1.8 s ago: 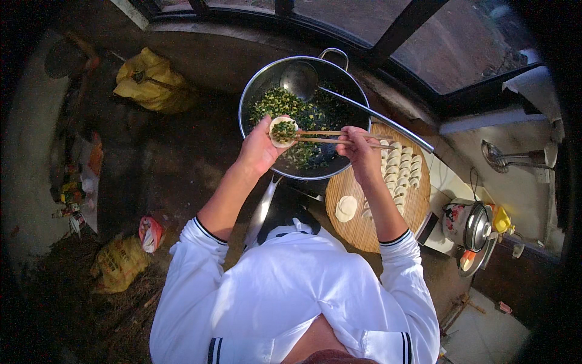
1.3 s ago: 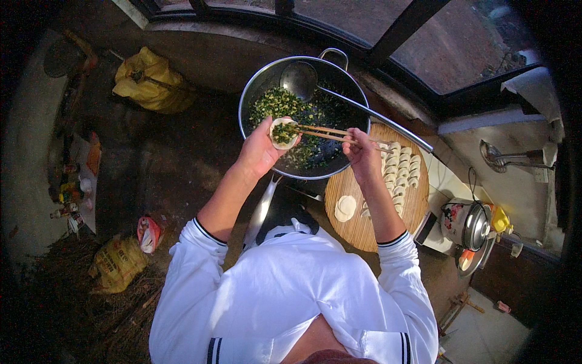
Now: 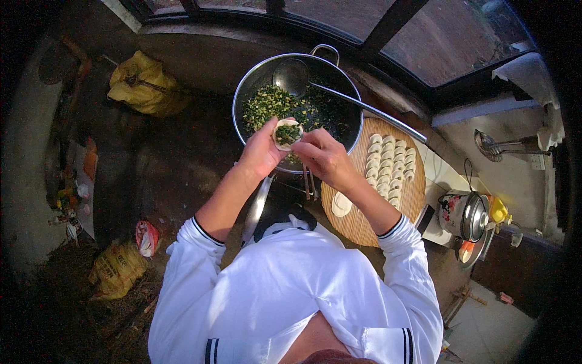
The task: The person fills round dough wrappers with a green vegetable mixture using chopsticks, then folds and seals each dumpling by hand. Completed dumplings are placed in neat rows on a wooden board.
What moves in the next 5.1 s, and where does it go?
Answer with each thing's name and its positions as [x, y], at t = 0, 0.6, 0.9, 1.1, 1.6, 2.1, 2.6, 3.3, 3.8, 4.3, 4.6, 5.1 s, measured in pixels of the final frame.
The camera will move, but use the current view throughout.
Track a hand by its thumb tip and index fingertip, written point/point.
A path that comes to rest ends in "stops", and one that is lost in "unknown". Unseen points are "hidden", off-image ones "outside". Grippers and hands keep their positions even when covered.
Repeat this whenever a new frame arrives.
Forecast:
white dough dumpling wrapper: [287, 134] [293, 143] [292, 141] [292, 140] [293, 134] [295, 133] [295, 135] [296, 137] [296, 139] [297, 139] stops
left hand: [272, 118]/[291, 119] [293, 133]/[302, 130] [300, 146]/[306, 134] [300, 145]/[306, 131] [299, 138]/[300, 125] [298, 136]/[299, 122] [299, 138]/[301, 125] [301, 141]/[303, 128] [301, 143]/[304, 130] [302, 143]/[304, 131] [305, 143]/[307, 131] [309, 150]/[310, 129]
right hand: [303, 156]/[296, 147] [301, 145]/[302, 137] [303, 139]/[305, 133] [304, 137]/[304, 130] [318, 129]/[315, 122] [318, 139]/[317, 130] [313, 143]/[312, 134] [311, 142]/[311, 137] [312, 142]/[312, 137] stops

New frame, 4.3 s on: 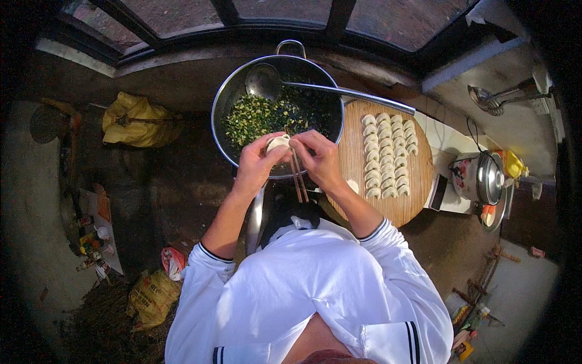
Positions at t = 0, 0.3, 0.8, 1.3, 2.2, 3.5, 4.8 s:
white dough dumpling wrapper: [278, 144] [280, 143] [282, 145] [281, 149] [285, 148] [288, 151] [291, 157]
left hand: [283, 147]/[285, 134] [286, 146]/[287, 133] [291, 153]/[289, 131] [294, 157]/[289, 129] [294, 158]/[293, 140] [297, 159]/[297, 144] [294, 167]/[295, 158]

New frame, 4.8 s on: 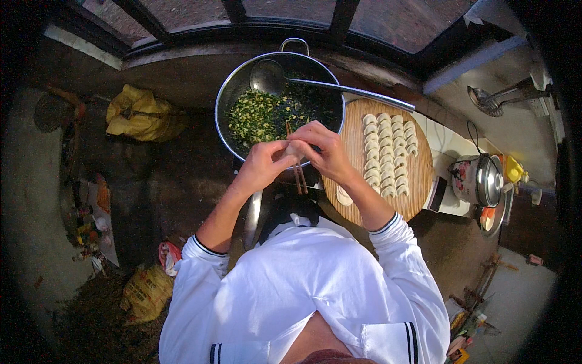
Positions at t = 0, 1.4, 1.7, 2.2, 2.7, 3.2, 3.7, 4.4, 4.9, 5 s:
white dough dumpling wrapper: [293, 149] [304, 149] [307, 150] [313, 152] [323, 153] [337, 159] [354, 168] [371, 181] [374, 186] [373, 186]
left hand: [296, 159]/[296, 151] [309, 151]/[307, 149] [311, 151]/[309, 148] [315, 152]/[315, 146] [325, 152]/[325, 148] [341, 161]/[340, 154] [355, 171]/[354, 164] [372, 185]/[371, 179] [376, 189]/[376, 183] [376, 190]/[375, 185]
right hand: [295, 144]/[294, 140] [315, 144]/[317, 142] [319, 145]/[321, 143] [326, 146]/[327, 145] [338, 151]/[337, 151] [354, 159]/[352, 159] [370, 170]/[368, 169] [385, 183]/[384, 185] [387, 191]/[384, 192] [385, 192]/[382, 191]

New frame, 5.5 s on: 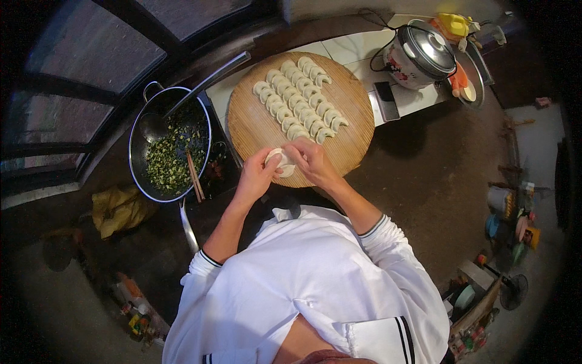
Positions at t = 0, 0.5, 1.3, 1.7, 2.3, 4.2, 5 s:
pair of wooden chopsticks: [195, 175] [195, 175] [195, 175] [195, 175] [195, 175] [195, 175] [180, 132]
white dough dumpling wrapper: [278, 157] [280, 151] [332, 90] [326, 88] [323, 86] stops
white dough dumpling wrapper: [286, 167] [286, 167] [286, 167] [286, 167] [286, 167] [223, 195] [167, 217]
left hand: [280, 158]/[280, 154] [294, 159]/[296, 149] [279, 170]/[276, 152] [277, 172]/[273, 155] [279, 177]/[275, 163] [220, 195]/[227, 184] [164, 216]/[170, 207]
right hand: [288, 155]/[287, 145] [292, 163]/[296, 141] [335, 96]/[330, 87] [336, 92]/[326, 85] [333, 89]/[326, 82] [230, 167]/[208, 155] [174, 134]/[175, 132]

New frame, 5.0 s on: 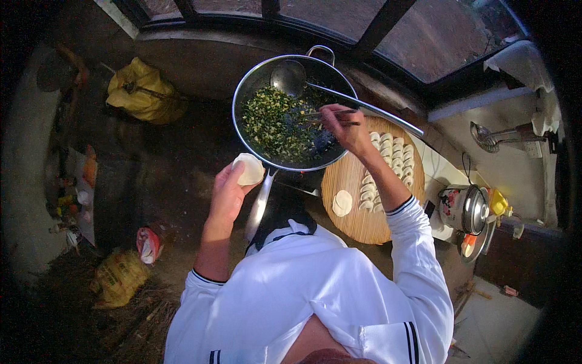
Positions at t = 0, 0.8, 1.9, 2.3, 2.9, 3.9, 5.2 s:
pair of wooden chopsticks: [329, 118] [321, 114] [326, 126] [325, 148] [317, 125] [313, 154] [316, 123]
white dough dumpling wrapper: [248, 169] [250, 162] [266, 128] [275, 129] [245, 133] [268, 126] [247, 133]
left hand: [240, 163]/[249, 159] [243, 154]/[252, 150] [255, 118]/[263, 115] [256, 118]/[271, 115] [225, 124]/[243, 120] [249, 118]/[264, 114] [228, 125]/[245, 120]
right hand: [324, 114]/[321, 112] [318, 112]/[314, 110] [332, 122]/[326, 120] [331, 147]/[327, 140] [318, 117]/[314, 119] [312, 157]/[309, 148] [326, 115]/[319, 117]

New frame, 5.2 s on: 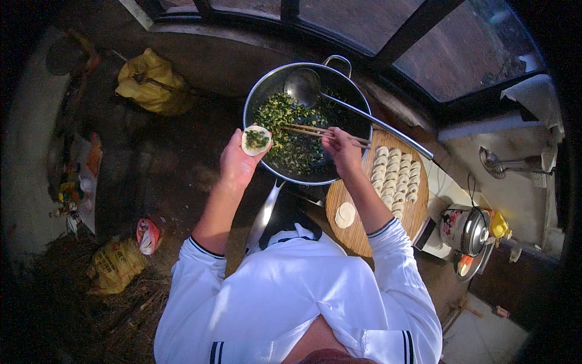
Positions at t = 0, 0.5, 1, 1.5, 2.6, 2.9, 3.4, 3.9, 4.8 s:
pair of wooden chopsticks: [326, 135] [330, 156] [341, 157] [339, 146] [347, 145] [347, 144] [356, 149] [316, 177] [316, 177]
white dough dumpling wrapper: [256, 140] [275, 132] [283, 136] [285, 139] [293, 144] [294, 145] [291, 142] [295, 144] [298, 147]
left hand: [238, 130]/[256, 127] [258, 121]/[273, 119] [265, 122]/[281, 121] [268, 122]/[287, 124] [278, 123]/[299, 131] [280, 124]/[301, 135] [286, 127]/[297, 129] [291, 131]/[301, 130] [308, 151]/[313, 140]
right hand: [338, 128]/[330, 129] [334, 156]/[329, 150] [348, 159]/[344, 153] [361, 139]/[350, 138] [367, 133]/[356, 134] [367, 132]/[357, 134] [357, 152]/[354, 146] [325, 179]/[319, 166] [311, 147]/[312, 140]

